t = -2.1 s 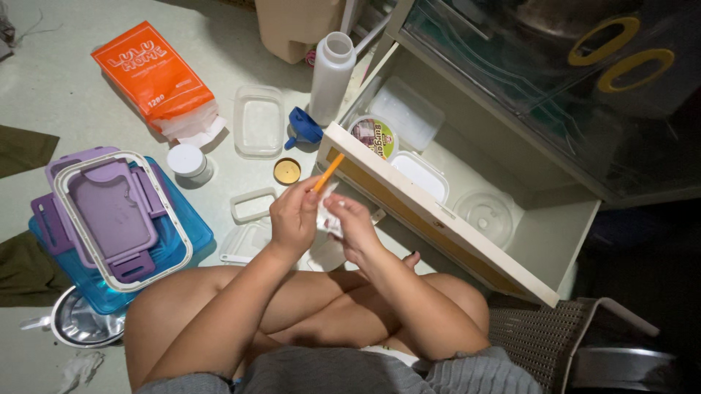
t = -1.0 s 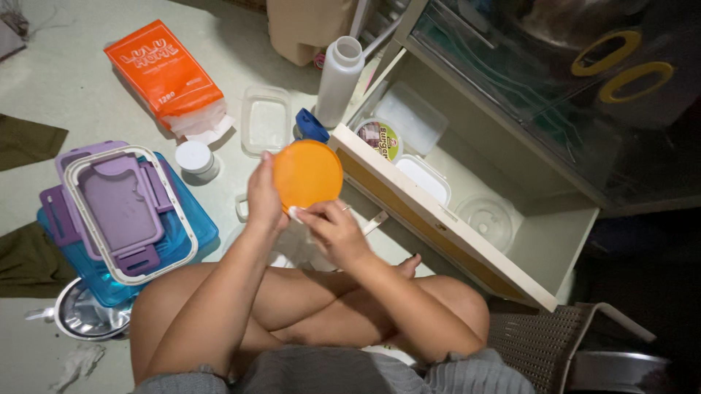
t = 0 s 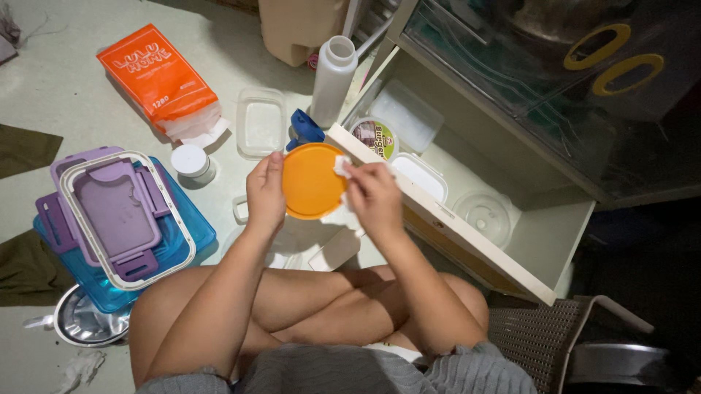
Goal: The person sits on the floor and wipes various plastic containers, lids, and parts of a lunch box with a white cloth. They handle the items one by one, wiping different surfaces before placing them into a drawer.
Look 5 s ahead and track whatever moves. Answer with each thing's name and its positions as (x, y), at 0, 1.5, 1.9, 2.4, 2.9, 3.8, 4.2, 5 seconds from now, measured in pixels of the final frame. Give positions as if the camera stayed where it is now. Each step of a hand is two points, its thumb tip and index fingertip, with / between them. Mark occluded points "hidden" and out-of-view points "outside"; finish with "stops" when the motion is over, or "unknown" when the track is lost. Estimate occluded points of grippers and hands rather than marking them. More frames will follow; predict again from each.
round orange lid: (313, 181) (334, 207) (417, 125) (377, 143) stops
white wiping cloth: (343, 167) (373, 177) (451, 133) (401, 132) (398, 127) (347, 174) (364, 197) (332, 189)
translucent rectangular open-ended mold: (241, 209) (241, 209) (241, 209) (241, 209) (241, 209) (241, 209) (259, 204) (325, 187)
left hand: (275, 155)/(294, 163) (338, 218)/(341, 226) (317, 184)/(329, 186) (324, 189)/(329, 191) (327, 192)/(330, 192) (232, 147)/(248, 162) (264, 220)/(260, 201) (313, 184)/(316, 181)
right hand: (357, 183)/(351, 167) (384, 174)/(380, 168) (435, 128)/(434, 125) (393, 136)/(406, 128) (390, 129)/(404, 126) (351, 181)/(355, 156) (370, 194)/(373, 189) (364, 195)/(357, 186)

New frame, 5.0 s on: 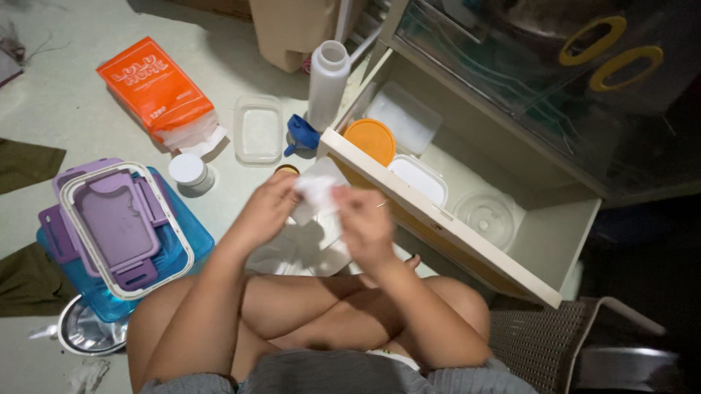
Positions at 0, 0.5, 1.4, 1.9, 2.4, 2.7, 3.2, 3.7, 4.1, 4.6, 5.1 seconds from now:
white wiping cloth: (318, 194) (352, 168) (360, 160) (333, 219) (370, 188) (335, 240) (338, 232) (341, 224) (332, 230) (340, 219) (356, 172)
translucent rectangular open-ended mold: (315, 192) (334, 202) (347, 193) (344, 183) (311, 169) (338, 189) (333, 183) (312, 191) (327, 212) (329, 210) (340, 197)
left hand: (301, 189)/(305, 186) (315, 192)/(324, 195) (325, 194)/(330, 195) (327, 198)/(324, 197) (278, 168)/(305, 166) (308, 180)/(313, 182) (332, 207)/(316, 158) (319, 226)/(311, 158) (325, 241)/(332, 190) (319, 227)/(334, 190) (335, 226)/(330, 172)
right hand: (350, 200)/(343, 191) (371, 187)/(361, 172) (351, 208)/(372, 172) (362, 194)/(328, 196) (394, 196)/(404, 180) (328, 234)/(331, 214) (316, 231)/(308, 223) (338, 232)/(330, 211) (343, 246)/(330, 236) (345, 228)/(342, 208) (342, 210)/(340, 185)

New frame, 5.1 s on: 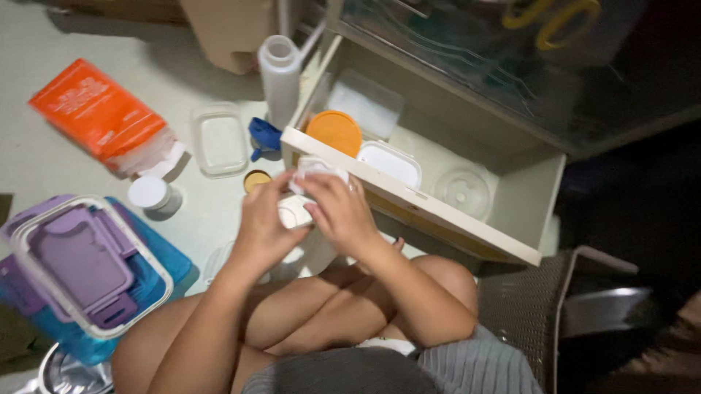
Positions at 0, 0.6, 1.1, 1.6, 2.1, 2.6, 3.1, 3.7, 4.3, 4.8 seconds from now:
white wiping cloth: (318, 170) (440, 141) (434, 159) (417, 161) (420, 165) (462, 129) (413, 153) (405, 124) (289, 222) (313, 175)
translucent rectangular open-ended mold: (307, 197) (411, 167) (432, 181) (427, 183) (426, 186) (441, 127) (407, 124) (397, 134) stops
flat translucent plastic insert: hidden hidden hidden hidden hidden hidden hidden (247, 254) (264, 257) (259, 194)
left hand: (307, 227)/(291, 174) (336, 223)/(324, 181) (335, 222)/(341, 206) (332, 219)/(339, 207) (332, 218)/(336, 206) (325, 213)/(328, 201) (322, 206)/(325, 193) (250, 193)/(250, 186) (248, 271)/(248, 261) (245, 192)/(251, 186)
right hand: (310, 210)/(303, 186) (437, 152)/(441, 139) (439, 167)/(435, 153) (427, 171)/(420, 167) (428, 172)/(422, 168) (457, 137)/(458, 133) (410, 141)/(416, 149) (393, 130)/(409, 126) (284, 230)/(293, 216) (323, 177)/(316, 164)

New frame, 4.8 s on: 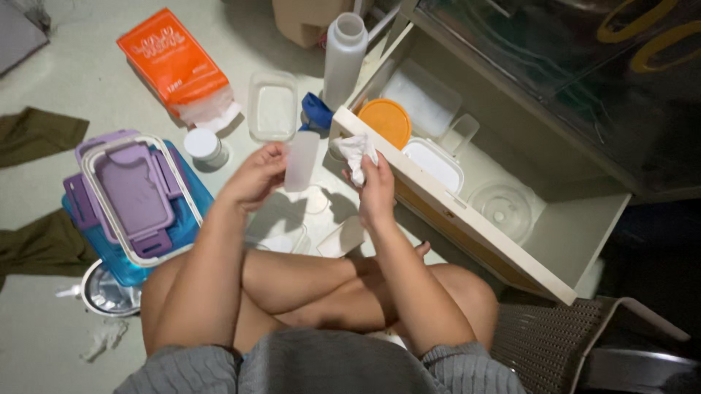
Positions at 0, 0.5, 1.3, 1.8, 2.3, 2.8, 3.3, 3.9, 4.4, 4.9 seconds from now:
white wiping cloth: (356, 154) (283, 213) (313, 169) (384, 140) (330, 173) (337, 165) (346, 185) (333, 162) (365, 197) (497, 137)
flat translucent plastic insert: (301, 161) (292, 146) (315, 152) (356, 195) (318, 172) (326, 155) (342, 154) (334, 187) (338, 171) (482, 130)
left hand: (288, 158)/(294, 153) (296, 152)/(304, 145) (317, 166)/(327, 150) (347, 187)/(348, 181) (325, 169)/(320, 170) (326, 169)/(317, 175) (334, 181)/(332, 176) (337, 204)/(343, 199) (320, 188)/(344, 178) (372, 208)/(392, 189)
right hand: (365, 158)/(361, 144) (301, 230)/(287, 204) (311, 187)/(312, 149) (401, 140)/(396, 111) (336, 177)/(334, 160) (341, 183)/(337, 167) (338, 186)/(346, 177) (341, 175)/(341, 165) (371, 199)/(369, 186) (495, 138)/(503, 142)

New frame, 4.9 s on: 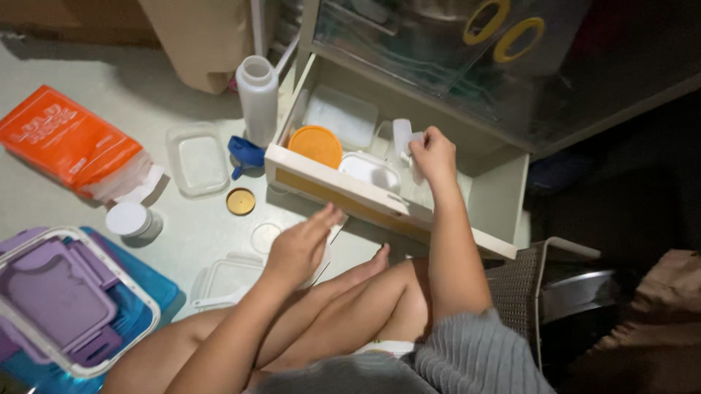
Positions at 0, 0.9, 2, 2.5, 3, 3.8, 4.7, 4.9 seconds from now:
white wiping cloth: (416, 140) hidden hidden hidden (391, 138) (391, 125) (280, 251) (252, 283)
flat translucent plastic insert: (402, 138) (384, 141) stops
small white plastic spoon: (219, 300) (219, 300) (219, 300) (219, 300) (219, 300) hidden hidden (235, 265)
left hand: (325, 235)/(338, 213) (326, 229)/(335, 204) (323, 228)/(328, 206) (323, 227)/(328, 208) (299, 216)/(301, 196) (289, 214)/(293, 197) (195, 228)/(188, 210) (227, 255)/(218, 228)
right hand: (415, 142)/(423, 143) (386, 134)/(393, 136) (386, 134)/(393, 136) (382, 136)/(392, 139) (389, 133)/(398, 137) (387, 121)/(403, 124) (235, 307)/(234, 292) (237, 293)/(235, 279)

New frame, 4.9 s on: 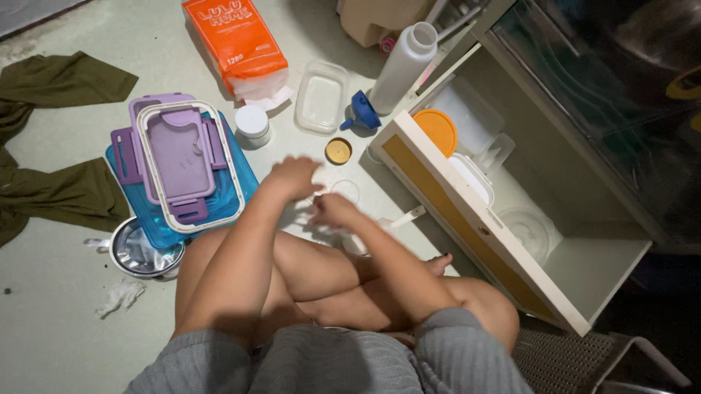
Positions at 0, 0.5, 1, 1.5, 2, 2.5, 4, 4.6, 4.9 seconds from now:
white wiping cloth: (324, 224) (452, 167) (409, 164) (434, 169) (526, 169) (417, 160) hidden (429, 180) (397, 206)
small white plastic spoon: (315, 201) (388, 190) (401, 177) (418, 181) (406, 167) (395, 191) (518, 159) (499, 160) (499, 160)
left hand: (323, 188)/(325, 162) (368, 195)/(365, 203) (387, 185)/(382, 191) (399, 190)/(402, 202) (395, 170)/(385, 207) (397, 177)/(390, 208) (408, 195)/(415, 180) (339, 159)/(340, 152) (327, 174)/(330, 171)
right hand: (309, 226)/(312, 213) (463, 152)/(464, 155) (410, 162)/(411, 159) (456, 149)/(436, 154) (567, 150)/(537, 141) (408, 178)/(409, 140) (515, 166)/(528, 175) (427, 188)/(424, 169) (399, 213)/(391, 195)

